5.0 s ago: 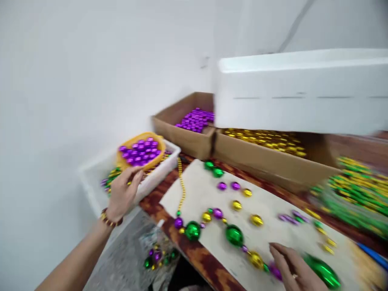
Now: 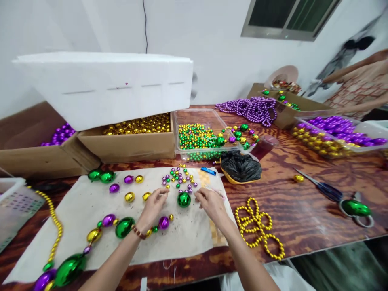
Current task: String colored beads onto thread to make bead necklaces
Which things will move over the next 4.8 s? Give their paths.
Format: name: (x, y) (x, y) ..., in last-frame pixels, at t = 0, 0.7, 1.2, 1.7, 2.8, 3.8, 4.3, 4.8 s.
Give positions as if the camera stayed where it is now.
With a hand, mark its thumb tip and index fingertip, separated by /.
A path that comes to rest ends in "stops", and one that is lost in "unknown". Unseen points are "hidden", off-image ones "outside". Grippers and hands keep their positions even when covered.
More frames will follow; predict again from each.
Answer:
large green bead: (184, 199) (184, 199) (184, 199) (184, 199) (184, 200) (195, 214) (195, 227) (188, 237)
small purple bead: hidden hidden hidden hidden hidden (181, 191) (181, 191) (168, 196)
long beading needle: hidden hidden hidden hidden hidden (194, 204) (193, 215) (179, 216)
right hand: (197, 192)/(195, 199) (187, 155)/(188, 155) unknown

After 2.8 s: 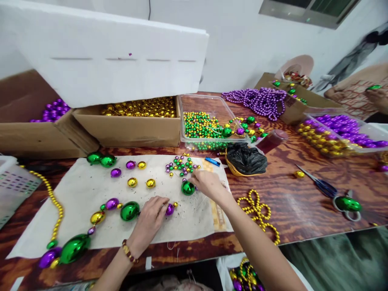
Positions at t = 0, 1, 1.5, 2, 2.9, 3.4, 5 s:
large green bead: (188, 188) (198, 201) (199, 214) (193, 223) (192, 209) (205, 221) (198, 206)
small purple bead: hidden (185, 179) (186, 179) (174, 184) (190, 193) hidden hidden
long beading needle: hidden (198, 192) (197, 203) (185, 203) (193, 219) (219, 199) hidden
left hand: (167, 203)/(171, 203) (179, 184)/(183, 182) (187, 179)/(187, 177) (173, 183)/(175, 180) (193, 189)/(194, 192) (218, 206)/(219, 211) (197, 195)/(198, 197)
right hand: (190, 178)/(193, 179) (201, 211)/(200, 221) (204, 225)/(203, 239) (200, 235)/(205, 251) (194, 222)/(195, 236) (223, 192)/(219, 197) unknown

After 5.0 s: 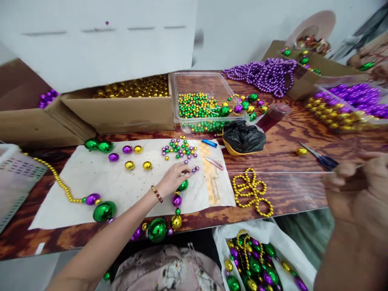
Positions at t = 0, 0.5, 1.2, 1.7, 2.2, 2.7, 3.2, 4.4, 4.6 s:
medium gold bead: (147, 166) (147, 166) (152, 163) (173, 160) (179, 159) (202, 155) (211, 131) (205, 140) (215, 151)
long beading needle: hidden hidden (225, 177) (191, 187) (190, 183) (209, 173) (213, 149) (208, 158) (208, 143)
left hand: (191, 175)/(192, 176) (186, 172)/(188, 176) (157, 166)/(158, 163) (169, 152)/(175, 154) (175, 152)/(181, 154) (205, 166)/(204, 162) (200, 135)/(201, 129) (206, 140)/(203, 139) (214, 150)/(212, 145)

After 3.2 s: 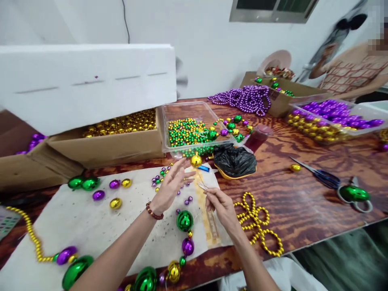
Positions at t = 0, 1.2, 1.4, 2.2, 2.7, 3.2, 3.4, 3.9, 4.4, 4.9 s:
medium gold bead: (196, 161) (189, 174) (202, 184) (136, 195) (158, 219) (159, 219) (154, 224) (148, 229) stops
small green bead: hidden hidden hidden hidden hidden (146, 188) (130, 196) (128, 201) (145, 215) (144, 217)
long beading needle: (201, 179) (198, 190) (195, 173) (131, 167) (155, 206) (153, 205) (149, 212) (144, 215) (141, 208) (141, 210)
left hand: (183, 170)/(186, 161) (190, 174)/(188, 172) (200, 185)/(199, 177) (153, 188)/(155, 186) (166, 193)/(168, 188) (145, 187)/(150, 184) (130, 193)/(133, 192) (128, 200)/(134, 194) (95, 193)/(93, 193) (98, 196)/(99, 191)
right hand: (207, 193)/(203, 196) (205, 203)/(201, 206) (209, 193)/(205, 197) (141, 210)/(138, 213) (159, 231)/(155, 236) (164, 229)/(159, 235) (161, 234)/(156, 238) (155, 238)/(151, 245) stops

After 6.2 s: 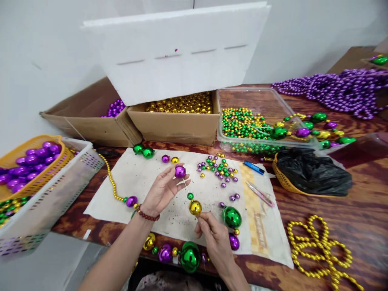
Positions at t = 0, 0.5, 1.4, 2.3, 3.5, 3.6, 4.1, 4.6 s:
medium gold bead: (195, 208) (195, 201) (201, 202) (197, 204) (196, 199) (196, 199) (193, 197) (214, 192)
medium purple bead: (180, 172) (190, 181) (196, 181) (187, 184) (207, 187) (205, 190) (206, 189) (230, 189)
small green bead: (190, 196) (193, 191) (203, 192) (191, 194) hidden hidden hidden hidden
small gold bead: (202, 175) (202, 175) (197, 168) (181, 171) hidden hidden hidden hidden
long beading needle: (186, 188) (194, 195) (198, 188) (185, 177) (219, 166) (229, 152) (240, 136) (285, 109)
partly strung bead necklace: (149, 242) (149, 242) (149, 242) (149, 242) (165, 254) (166, 255) (166, 257) (167, 266)
left hand: (178, 170)/(182, 165) (187, 179)/(191, 172) (199, 171)/(200, 168) (181, 170)/(183, 164) (211, 175)/(214, 173) (211, 176)/(214, 176) (214, 174)/(214, 178) (239, 167)/(237, 170)
right hand: (200, 217)/(195, 223) (200, 210)/(195, 213) (208, 211)/(203, 218) (201, 211)/(199, 219) (221, 153)/(221, 160) (232, 142)/(231, 151) (224, 148)/(222, 153) (255, 137)/(250, 144)

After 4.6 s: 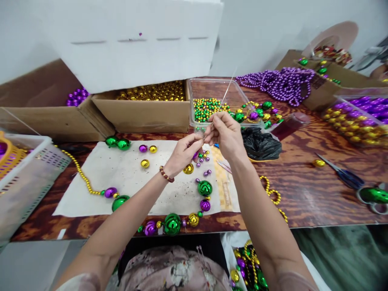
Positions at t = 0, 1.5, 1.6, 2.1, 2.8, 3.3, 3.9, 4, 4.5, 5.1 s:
large green bead: (124, 145) (124, 145) (122, 144) (130, 145) (139, 153) (141, 153) (153, 164) (162, 167) (166, 173) (168, 173)
medium gold bead: (189, 168) (187, 180) stops
medium purple bead: (195, 158) (163, 180) (163, 180) (163, 180) (163, 180) (163, 180) hidden hidden hidden hidden
small purple bead: hidden hidden hidden hidden hidden hidden hidden hidden (178, 154) (172, 146)
long beading needle: (227, 91) (155, 116) (149, 121) (153, 166) (160, 181) (156, 175) (160, 174) (166, 176) (165, 162) (166, 162)
partly strung bead necklace: (150, 228) (133, 223) stops
left hand: (203, 141)/(203, 145) (127, 155)/(130, 151) (123, 148)/(123, 141) (130, 143)/(130, 137) (130, 145)/(138, 146) (133, 147)/(139, 142) (150, 163)/(152, 153) (155, 161)/(161, 154) (178, 157)/(181, 155) (175, 144)/(175, 146)
right hand: (210, 114)/(210, 122) (153, 143)/(145, 144) (149, 154)/(141, 153) (159, 184)/(157, 186) (164, 191)/(162, 196) (166, 189)/(162, 193) (162, 181)/(156, 178) (167, 180)/(163, 181) (171, 181)/(168, 187) (174, 180)/(172, 188)

